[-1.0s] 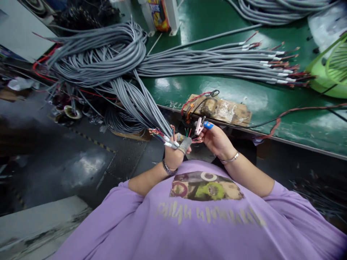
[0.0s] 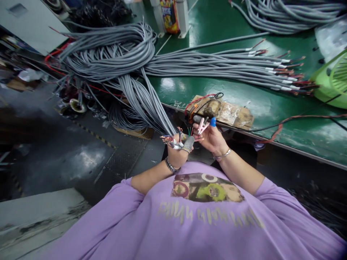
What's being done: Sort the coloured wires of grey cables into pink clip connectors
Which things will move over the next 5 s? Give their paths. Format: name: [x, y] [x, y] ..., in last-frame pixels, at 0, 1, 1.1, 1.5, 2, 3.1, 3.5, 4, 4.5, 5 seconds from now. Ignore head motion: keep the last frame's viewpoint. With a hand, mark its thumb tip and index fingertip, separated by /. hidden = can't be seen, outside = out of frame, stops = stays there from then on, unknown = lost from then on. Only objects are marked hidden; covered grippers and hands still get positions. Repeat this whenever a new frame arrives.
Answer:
left hand: [193, 137]/[189, 142] [198, 142]/[190, 146] [198, 141]/[190, 146] [196, 141]/[191, 146] [192, 147]/[187, 151] [194, 148]/[190, 152] [191, 143]/[189, 149] [187, 140]/[188, 146] [198, 142]/[194, 149] [200, 142]/[195, 149]
right hand: [210, 114]/[200, 124] [208, 115]/[200, 120] [208, 114]/[200, 119] [211, 115]/[199, 123] [199, 142]/[193, 141] [190, 142]/[191, 143] [191, 139]/[193, 140] [192, 139]/[190, 137] [206, 124]/[202, 131] [212, 114]/[197, 125]

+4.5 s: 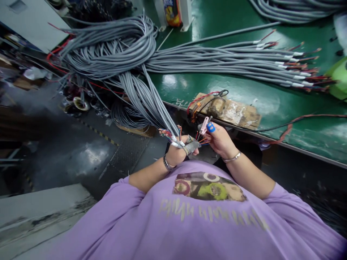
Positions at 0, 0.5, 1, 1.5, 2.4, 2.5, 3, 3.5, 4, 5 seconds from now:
right hand: [210, 124]/[205, 131] [216, 113]/[200, 124] [223, 115]/[201, 126] [216, 117]/[203, 127] [220, 114]/[202, 125] [218, 115]/[203, 125] [211, 117]/[204, 124] [220, 117]/[204, 126] [212, 118]/[204, 126] [211, 120]/[205, 126]

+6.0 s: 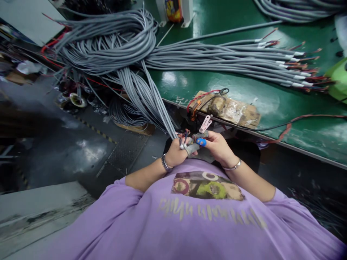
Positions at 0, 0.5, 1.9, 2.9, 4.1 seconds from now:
left hand: [201, 148]/[195, 152] [199, 142]/[194, 148] [192, 140]/[191, 147] [199, 138]/[195, 144] [203, 137]/[198, 143]
right hand: [198, 142]/[197, 140] [198, 139]/[198, 139] [199, 136]/[199, 136] [216, 114]/[200, 121] [215, 117]/[200, 125]

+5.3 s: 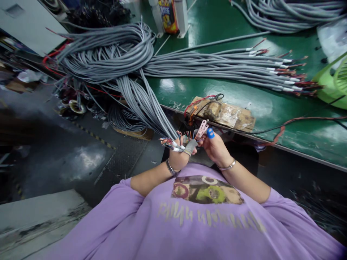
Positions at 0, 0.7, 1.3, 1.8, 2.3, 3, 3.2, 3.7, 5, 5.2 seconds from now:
bunch of grey cables: [173, 136] [172, 138] [172, 136] [173, 135] [170, 134] [170, 134] [170, 134] [165, 134] [168, 136] [170, 139]
left hand: [197, 140]/[194, 147] [196, 144]/[192, 149] [193, 141]/[191, 147] [194, 140]/[191, 146] [190, 142]/[189, 145] [194, 141]/[191, 145] [195, 142]/[190, 146] [186, 140]/[184, 145] [195, 144]/[194, 139] [200, 152]/[193, 152]
right hand: [208, 130]/[199, 136] [196, 143]/[196, 141] [207, 128]/[201, 133] [210, 118]/[199, 125] [217, 119]/[199, 128] [210, 119]/[201, 126] [212, 120]/[201, 127] [215, 124]/[206, 133] [216, 131]/[211, 134] [202, 146]/[201, 144]

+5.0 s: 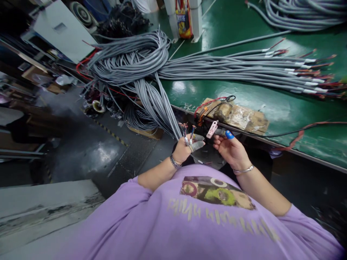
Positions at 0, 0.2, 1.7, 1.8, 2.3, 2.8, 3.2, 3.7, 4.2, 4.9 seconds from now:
left hand: [204, 144]/[202, 139] [208, 153]/[201, 152] [199, 140]/[195, 145] [200, 142]/[196, 147] [200, 144]/[197, 147] [201, 146]/[198, 150] [198, 142]/[195, 147] [202, 145]/[198, 149] [200, 144]/[197, 149] [201, 146]/[195, 148]
right hand: [225, 132]/[220, 135] [210, 147]/[210, 144] [202, 148]/[205, 148] [203, 147]/[204, 145] [202, 142]/[202, 142] [201, 142]/[205, 144] [201, 144]/[206, 144] [202, 143]/[204, 142] [202, 142]/[204, 143] [217, 126]/[211, 133]

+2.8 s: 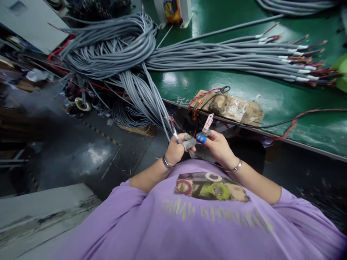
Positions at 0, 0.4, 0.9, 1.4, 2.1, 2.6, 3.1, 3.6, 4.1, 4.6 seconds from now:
left hand: [197, 141]/[194, 146] [194, 137]/[191, 142] [198, 141]/[194, 145] [196, 140]/[193, 145] [197, 142]/[191, 143] [201, 141]/[195, 141] [202, 144]/[196, 147] [203, 140]/[197, 144] [201, 144]/[196, 147] [203, 137]/[197, 142]
right hand: [197, 137]/[200, 139] [197, 139]/[201, 139] [198, 138]/[199, 137] [198, 137]/[200, 138] [213, 120]/[207, 128] [217, 111]/[205, 121] [222, 111]/[202, 123] [214, 115]/[204, 122] [221, 112]/[205, 124] [218, 115]/[205, 125]

